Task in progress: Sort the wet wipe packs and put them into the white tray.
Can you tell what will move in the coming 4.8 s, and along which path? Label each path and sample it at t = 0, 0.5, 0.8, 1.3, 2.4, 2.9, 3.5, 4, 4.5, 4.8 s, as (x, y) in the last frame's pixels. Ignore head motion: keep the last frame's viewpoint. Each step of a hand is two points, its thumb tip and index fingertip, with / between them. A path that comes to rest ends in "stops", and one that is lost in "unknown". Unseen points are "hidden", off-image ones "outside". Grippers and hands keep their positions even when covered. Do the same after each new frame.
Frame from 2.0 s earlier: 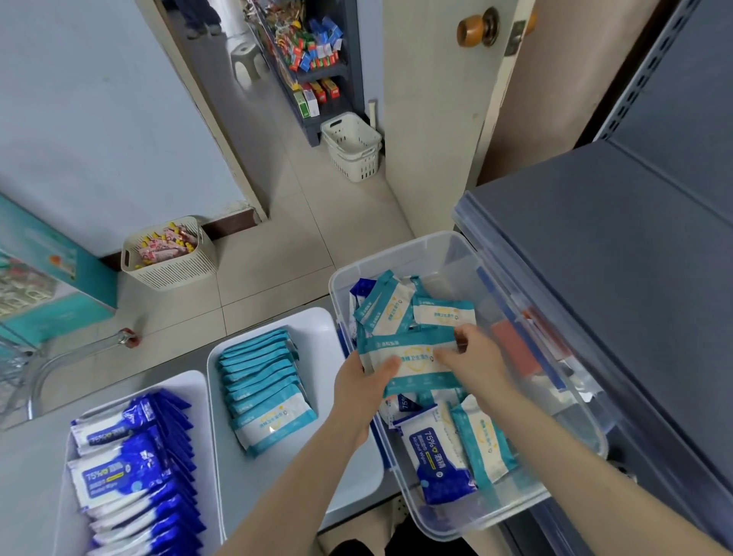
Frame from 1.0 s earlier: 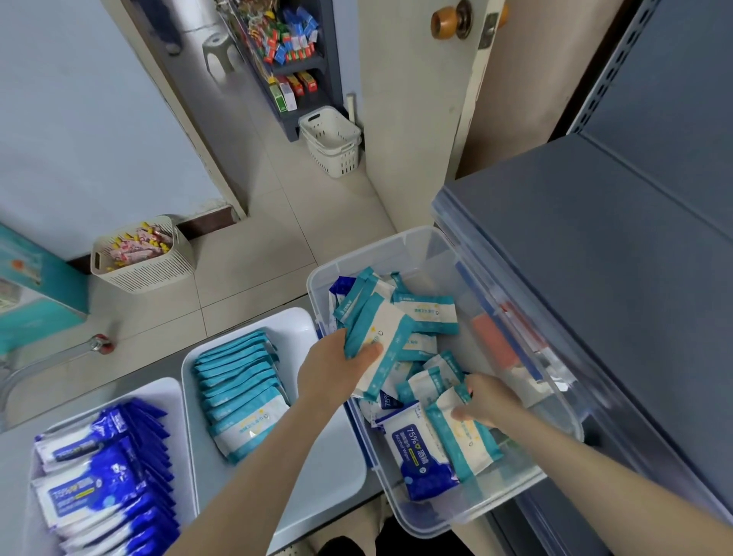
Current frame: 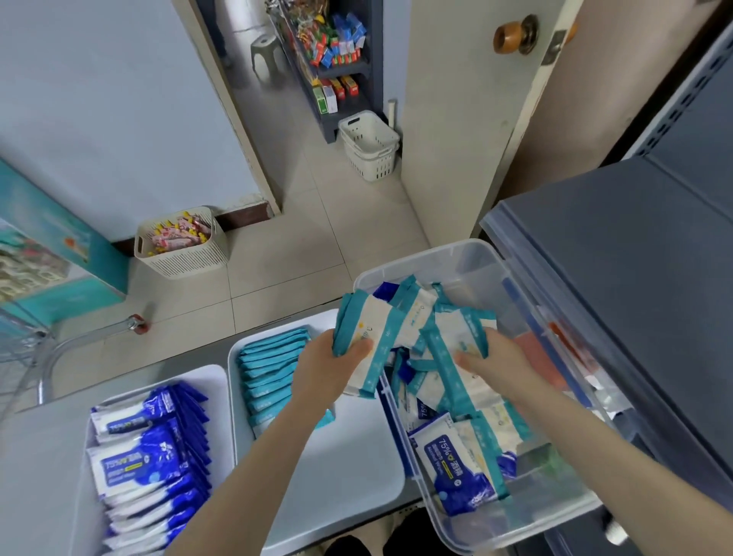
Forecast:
bunch of teal wipe packs: (366, 342) (237, 385) (251, 393) (310, 425) hidden hidden hidden hidden hidden hidden
teal wipe pack: (463, 359) (324, 436) (303, 459) (324, 476) (315, 486) stops
bunch of teal wipe packs: (499, 426) (499, 426) (499, 426) (499, 426) (475, 418) (464, 391) (401, 328) (390, 331) (416, 367) (407, 375)
left hand: (368, 337)/(358, 345) (232, 386)/(230, 377) (238, 403)/(227, 391) (289, 424)/(297, 419) (366, 359)/(377, 350) (439, 379)/(439, 350) (391, 330)/(387, 321) (372, 317)/(380, 317) (413, 368)/(407, 351) (406, 364)/(396, 350)
right hand: (453, 352)/(462, 341) (323, 439)/(324, 424) (313, 457)/(306, 452) (332, 461)/(332, 443) (459, 386)/(454, 371) (471, 393)/(473, 378) (461, 321)/(459, 307) (462, 331)/(461, 320) (436, 368)/(428, 348) (419, 349)/(407, 345)

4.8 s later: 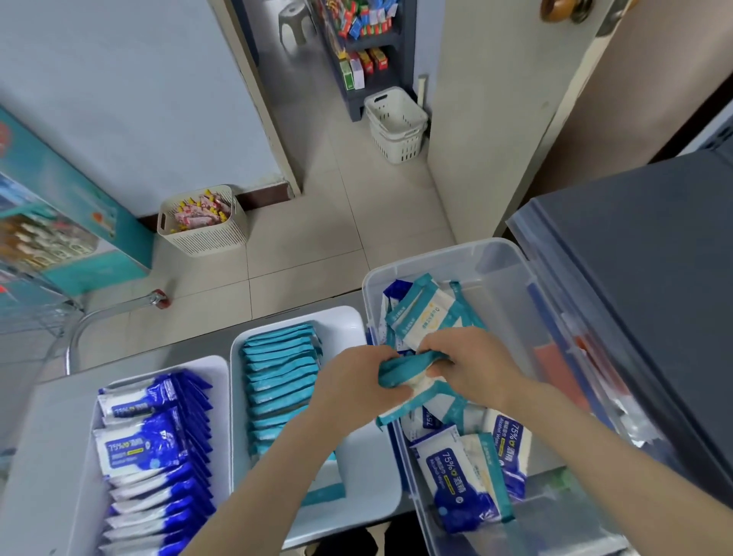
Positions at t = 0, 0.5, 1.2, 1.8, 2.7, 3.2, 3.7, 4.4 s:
bunch of teal wipe packs: (415, 384) (338, 345) (299, 377) (296, 476) (305, 463) (299, 465) hidden hidden
teal wipe pack: (428, 313) (419, 326) (431, 316) (327, 471) (306, 495) (284, 504) hidden hidden
blue alcohol wipe pack: (452, 478) (452, 478) (452, 478) (452, 478) (452, 478) (452, 478) (451, 484) (447, 408)
left hand: (412, 379)/(403, 361) (330, 348)/(322, 353) (291, 383)/(284, 379) (292, 491)/(290, 468) (276, 471)/(284, 454) (282, 466)/(287, 461) (382, 416)/(390, 413) (432, 392)/(422, 393)
right hand: (428, 361)/(415, 356) (436, 334)/(401, 294) (449, 323)/(441, 304) (349, 463)/(334, 449) (336, 488)/(334, 478) (315, 491)/(316, 488) (467, 456)/(465, 442) (508, 404)/(511, 401)

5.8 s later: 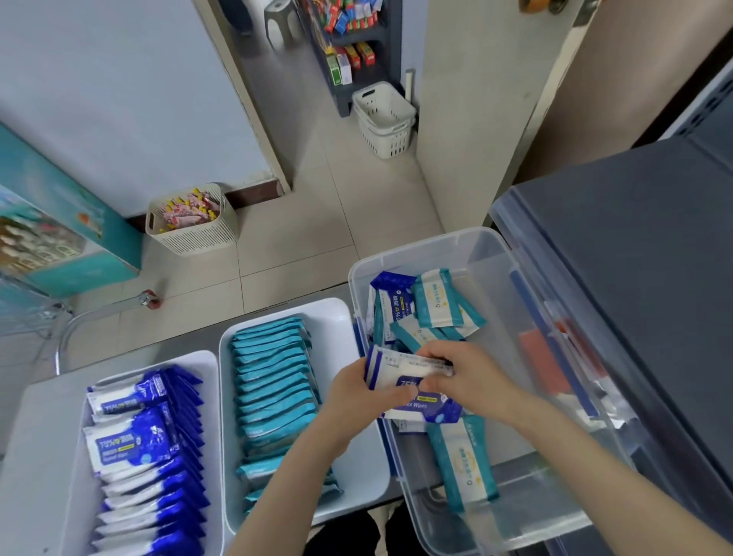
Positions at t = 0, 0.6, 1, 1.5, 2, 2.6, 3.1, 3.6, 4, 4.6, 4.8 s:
blue alcohol wipe pack: (412, 384) (337, 342) (340, 349) (338, 360) (275, 395) (122, 482) (134, 459) (137, 438) (139, 432) (132, 436) (132, 436)
blue alcohol wipe pack: hidden (413, 403) (415, 396) (434, 375) (361, 365) (211, 451) (166, 501) (152, 478) (139, 479) stops
teal wipe pack: hidden (437, 358) (485, 344) stops
left hand: (410, 386)/(404, 368) (335, 345)/(324, 344) (337, 352)/(325, 351) (336, 364)/(323, 359) (261, 389)/(256, 383) (104, 480)/(97, 474) (106, 483)/(115, 455) (90, 454)/(106, 427) (79, 440)/(99, 435) (220, 423)/(238, 399) (315, 409)/(329, 387)
right hand: (418, 384)/(415, 372) (416, 365)/(405, 355) (442, 422)/(410, 409) (433, 371)/(443, 370) (349, 344)/(352, 344) (187, 437)/(194, 432) (150, 495)/(148, 491) (157, 475)/(142, 469) (124, 472)/(111, 462) (260, 424)/(254, 405) (393, 408)/(382, 393)

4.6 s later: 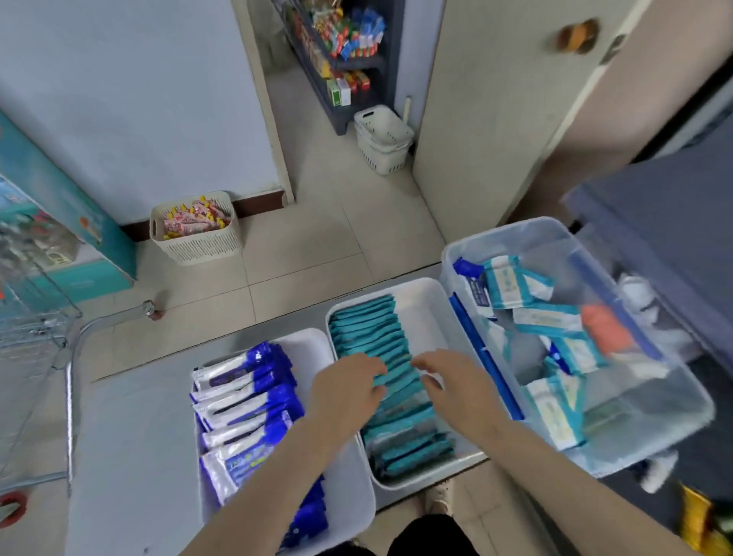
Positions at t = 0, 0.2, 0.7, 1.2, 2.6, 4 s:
bunch of teal wipe packs: (555, 413) (555, 413) (547, 417) (528, 335) (519, 350) (512, 321)
left hand: (385, 374)/(389, 356) (473, 355)/(474, 339) (525, 337)/(521, 327) (528, 326)/(529, 327) (526, 348)/(520, 342) (514, 326)/(493, 330)
right hand: (424, 372)/(410, 359) (528, 355)/(513, 345) (544, 385)/(540, 383) (536, 306)/(541, 306) (525, 348)/(516, 330) (563, 288)/(553, 286)

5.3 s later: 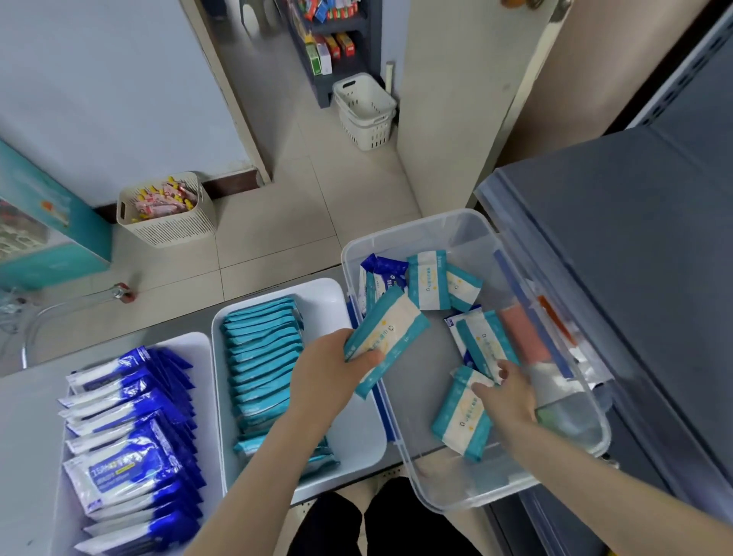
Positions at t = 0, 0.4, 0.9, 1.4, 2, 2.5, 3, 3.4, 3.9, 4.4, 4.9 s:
bunch of teal wipe packs: (385, 337) (351, 347) (266, 348) (268, 354) (259, 334) (240, 337) (253, 355) stops
teal wipe pack: (465, 414) (460, 413) (376, 384) (229, 420) (199, 397) (196, 368) hidden hidden hidden hidden hidden
teal wipe pack: (488, 343) (488, 343) (488, 343) (488, 343) (488, 343) (488, 343) (488, 343) (488, 343) (456, 355) (440, 326) (387, 291)
blue alcohol wipe pack: (459, 336) (459, 336) (459, 336) (459, 336) (459, 336) (459, 336) (459, 336) (459, 336) (449, 376) (452, 360) (452, 360)
left hand: (376, 344)/(363, 344) (340, 352)/(331, 358) (249, 359)/(247, 361) (257, 358)/(253, 347) (247, 339)/(244, 325) (233, 332)/(230, 325) (236, 336)/(234, 301) (366, 336)/(377, 324) (429, 352)/(433, 338) (429, 318)/(428, 314) (381, 289)/(376, 280)
right hand: (476, 386)/(496, 364) (453, 406)/(467, 419) (403, 364)/(423, 344) (293, 399)/(292, 387) (265, 374)/(262, 359) (249, 348)/(247, 323) (291, 334)/(285, 306) (456, 365)/(459, 341) (467, 366)/(479, 343) (455, 324)/(450, 307) (436, 288)/(436, 285)

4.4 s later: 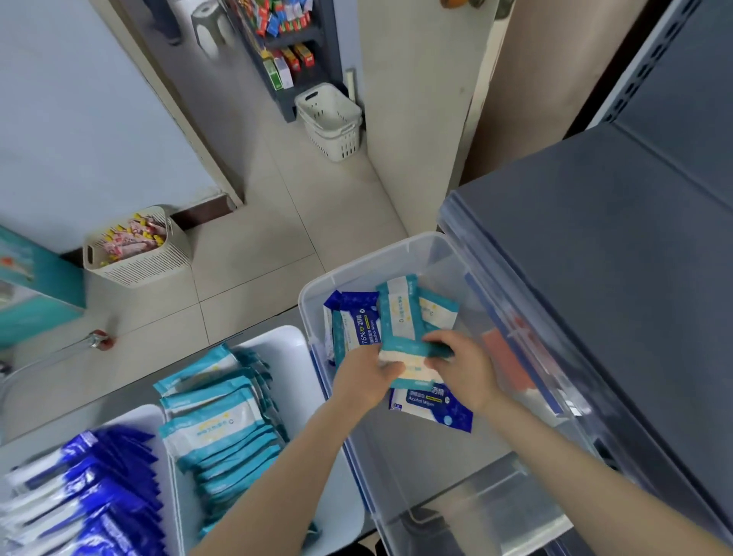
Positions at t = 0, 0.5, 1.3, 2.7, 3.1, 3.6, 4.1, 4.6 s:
teal wipe pack: (415, 362) (352, 336) (349, 350) (334, 353) (305, 340) (255, 381) (208, 435) (231, 420)
teal wipe pack: (400, 307) (401, 309) (419, 321) hidden hidden hidden hidden hidden
teal wipe pack: (436, 312) (436, 312) hidden (419, 307) (414, 313) (385, 315) (265, 460) (203, 496)
left hand: (399, 361)/(398, 354) (339, 339)/(334, 328) (320, 353)/(323, 341) (327, 349)/(322, 351) (296, 332)/(293, 335) (242, 380)/(242, 377) (176, 456)/(174, 436) (201, 455)/(198, 431)
right hand: (429, 361)/(422, 343) (407, 319)/(408, 314) (443, 329)/(443, 317) (423, 334)/(417, 322) (426, 311)/(432, 290) (392, 313)/(397, 310) (282, 444)/(276, 427) (237, 465)/(233, 464)

